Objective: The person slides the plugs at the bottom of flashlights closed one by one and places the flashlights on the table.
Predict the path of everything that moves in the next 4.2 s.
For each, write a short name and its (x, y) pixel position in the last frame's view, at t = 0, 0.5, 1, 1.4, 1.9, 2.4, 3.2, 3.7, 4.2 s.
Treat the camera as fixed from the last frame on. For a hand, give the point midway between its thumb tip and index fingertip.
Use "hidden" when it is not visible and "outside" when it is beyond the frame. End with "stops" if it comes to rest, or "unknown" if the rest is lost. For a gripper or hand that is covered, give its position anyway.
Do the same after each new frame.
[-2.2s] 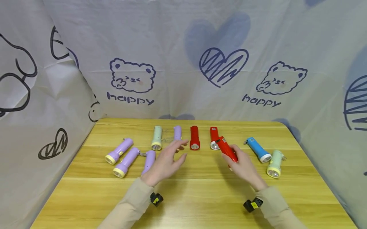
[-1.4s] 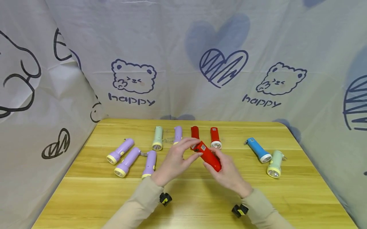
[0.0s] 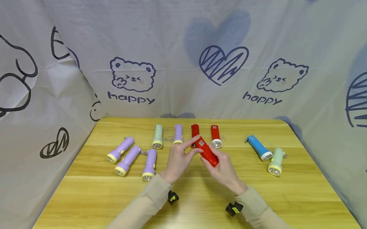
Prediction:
right hand: (199, 149) (199, 149) (199, 150) (198, 151) (199, 150) (197, 153) (197, 157) stops

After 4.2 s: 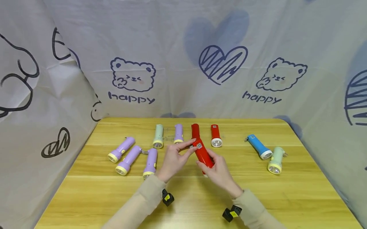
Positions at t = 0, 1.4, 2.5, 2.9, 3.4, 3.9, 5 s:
red flashlight with white rim: (204, 156) (231, 142) (233, 136) stops
left hand: (195, 143) (187, 148) (182, 157) (182, 157) (181, 157) (180, 157) (171, 157)
right hand: (195, 154) (226, 142) (228, 135) (226, 127) (209, 133) (211, 133) (250, 140)

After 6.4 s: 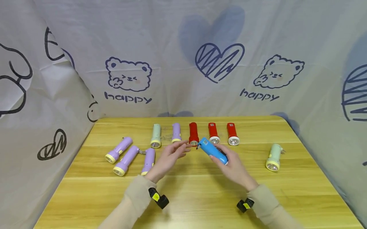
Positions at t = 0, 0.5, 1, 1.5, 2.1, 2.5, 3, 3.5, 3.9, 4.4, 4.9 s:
blue flashlight with white rim: (213, 151) (204, 159) (203, 161) (201, 162) (202, 163) (201, 164) (201, 164) (202, 169) (204, 174) (206, 174) (216, 171)
left hand: (187, 141) (189, 145) (190, 150) (191, 152) (192, 152) (190, 152) (191, 150) (193, 152) (196, 154) stops
right hand: (209, 149) (200, 157) (200, 161) (198, 161) (198, 162) (197, 163) (197, 164) (199, 170) (201, 173) (205, 175) (215, 170)

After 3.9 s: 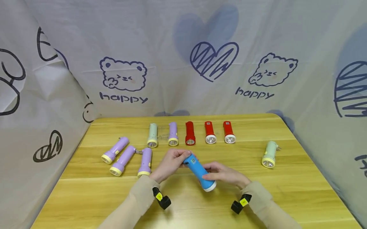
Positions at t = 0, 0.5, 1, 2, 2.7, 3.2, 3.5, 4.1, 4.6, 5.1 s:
blue flashlight with white rim: (200, 172) (203, 172) (213, 169) (236, 162) stops
left hand: (192, 152) (195, 152) (193, 151) (191, 156) (190, 160) (192, 160) (197, 160) (210, 157) (207, 158) (203, 157)
right hand: (197, 171) (201, 174) (211, 169) (232, 165) (232, 159) (235, 155) (250, 149) (261, 147) (254, 148) (251, 148)

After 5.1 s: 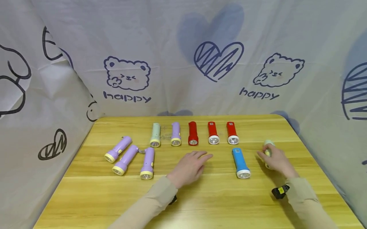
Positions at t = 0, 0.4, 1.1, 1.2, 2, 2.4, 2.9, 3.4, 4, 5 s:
pale green flashlight with yellow rim: (269, 153) (256, 142) (221, 144) (219, 145) (204, 155) (205, 157) (204, 159) (204, 159) (204, 161) (201, 162)
left hand: (206, 157) (201, 156) (191, 145) (190, 144) (191, 138) (192, 143) (194, 148) (195, 150) (195, 151) (192, 148)
right hand: (255, 150) (248, 142) (216, 139) (213, 140) (201, 153) (201, 154) (201, 156) (200, 156) (200, 157) (198, 159)

